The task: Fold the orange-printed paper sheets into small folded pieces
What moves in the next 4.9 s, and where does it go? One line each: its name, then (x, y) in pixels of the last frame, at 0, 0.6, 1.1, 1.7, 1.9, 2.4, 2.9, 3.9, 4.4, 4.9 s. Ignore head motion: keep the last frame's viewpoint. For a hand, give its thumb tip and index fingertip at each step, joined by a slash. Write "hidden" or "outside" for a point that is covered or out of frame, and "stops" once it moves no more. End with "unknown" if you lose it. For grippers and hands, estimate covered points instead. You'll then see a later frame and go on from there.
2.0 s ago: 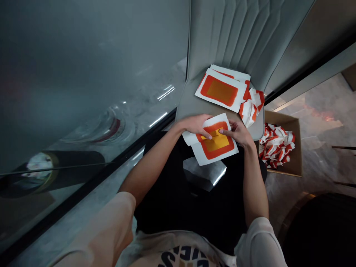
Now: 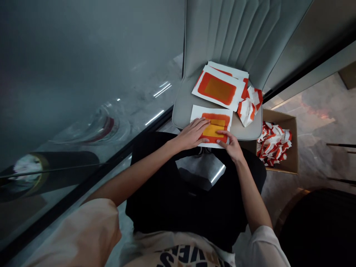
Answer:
white paper sheet with orange and gold print: (210, 127) (211, 126) (211, 125) (211, 124) (212, 125) (211, 125) (213, 126) (218, 126) (211, 124) (212, 125)
left hand: (210, 141)/(213, 124) (212, 135)/(215, 127) (213, 132)/(214, 127) (211, 131)/(214, 126) (211, 131)/(214, 126) (210, 127)/(212, 127) (211, 127)/(211, 128) (212, 125)/(211, 126) (206, 123)/(205, 123) (207, 126)/(207, 127)
right hand: (217, 141)/(218, 135) (217, 139)/(218, 130) (225, 133)/(227, 129) (222, 131)/(224, 128) (221, 130)/(221, 127) (220, 130)/(220, 129) (222, 130)/(223, 131) (222, 128)/(225, 129) (219, 127)/(221, 128) (222, 127)/(226, 128)

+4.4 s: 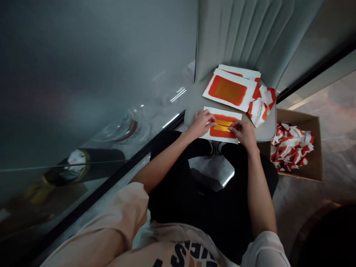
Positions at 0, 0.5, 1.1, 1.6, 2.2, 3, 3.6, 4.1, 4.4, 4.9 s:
left hand: (216, 123)/(215, 123) (217, 127)/(217, 127) (216, 127)/(217, 127) (218, 126)/(218, 125) (228, 129)/(226, 127) (228, 127)/(227, 127) (225, 130)/(225, 126) (219, 127)/(218, 126) (219, 126)/(219, 125) (216, 129)/(215, 127)
right hand: (229, 127)/(231, 128) (232, 127)/(236, 128) (233, 129)/(232, 126) (232, 132)/(232, 127) (232, 129)/(232, 126) (232, 127)/(233, 127) (231, 128)/(231, 127) (232, 128)/(231, 127) (232, 125)/(232, 127) (232, 124)/(237, 125)

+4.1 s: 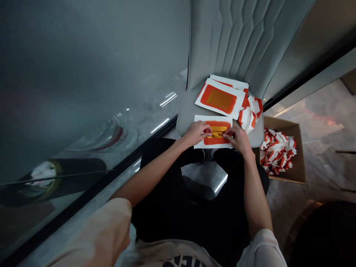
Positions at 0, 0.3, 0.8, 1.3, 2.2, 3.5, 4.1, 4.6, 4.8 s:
left hand: (212, 134)/(211, 133) (212, 133)/(212, 132) (208, 136)/(208, 134) (208, 134)/(212, 129) (208, 133)/(212, 131) (211, 132)/(209, 132) (217, 129)/(210, 130) stops

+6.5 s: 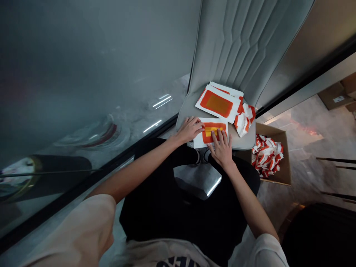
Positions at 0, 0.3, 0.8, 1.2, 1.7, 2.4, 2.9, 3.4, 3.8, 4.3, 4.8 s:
white paper sheet with orange and gold print: (211, 132) (210, 132) (211, 132) (210, 131) (211, 132) (211, 132) (211, 131) (213, 141) (214, 144) (217, 139) (214, 137)
left hand: (204, 131)/(204, 128) (202, 133)/(203, 131) (201, 136)/(207, 133) (208, 147)/(206, 131) (208, 146)/(211, 133) (209, 148)/(211, 134) (207, 144)/(211, 132) (196, 147)/(212, 142) (196, 145)/(214, 144) (208, 155)/(200, 151) (210, 150)/(198, 137)
right hand: (208, 144)/(213, 132) (206, 145)/(213, 132) (205, 145)/(215, 132) (211, 145)/(220, 133) (208, 145)/(213, 133) (212, 144)/(215, 132) (221, 143)/(226, 132) unknown

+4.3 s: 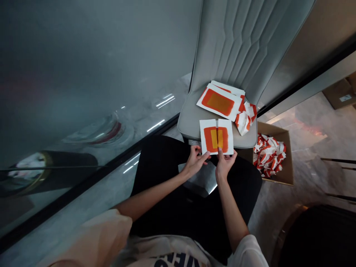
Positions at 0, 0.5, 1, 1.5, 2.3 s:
white paper sheet with orange and gold print: (217, 137) (214, 135) (215, 134) (212, 134) (217, 129)
left hand: (208, 152)/(201, 149) (210, 148)/(198, 135) (210, 153)/(206, 149) (210, 149)/(208, 145) (211, 138)/(214, 141)
right hand: (221, 148)/(229, 149) (216, 149)/(228, 143) (212, 152)/(214, 149) (212, 149)/(213, 144) (218, 141)/(218, 140)

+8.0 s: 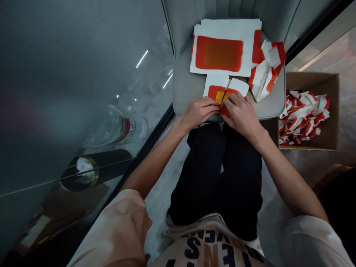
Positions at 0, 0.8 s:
white paper sheet with orange and gold print: (225, 95) (221, 105)
left hand: (219, 112)/(222, 112) (202, 117)/(196, 111)
right hand: (221, 114)/(222, 107) (217, 120)/(215, 125)

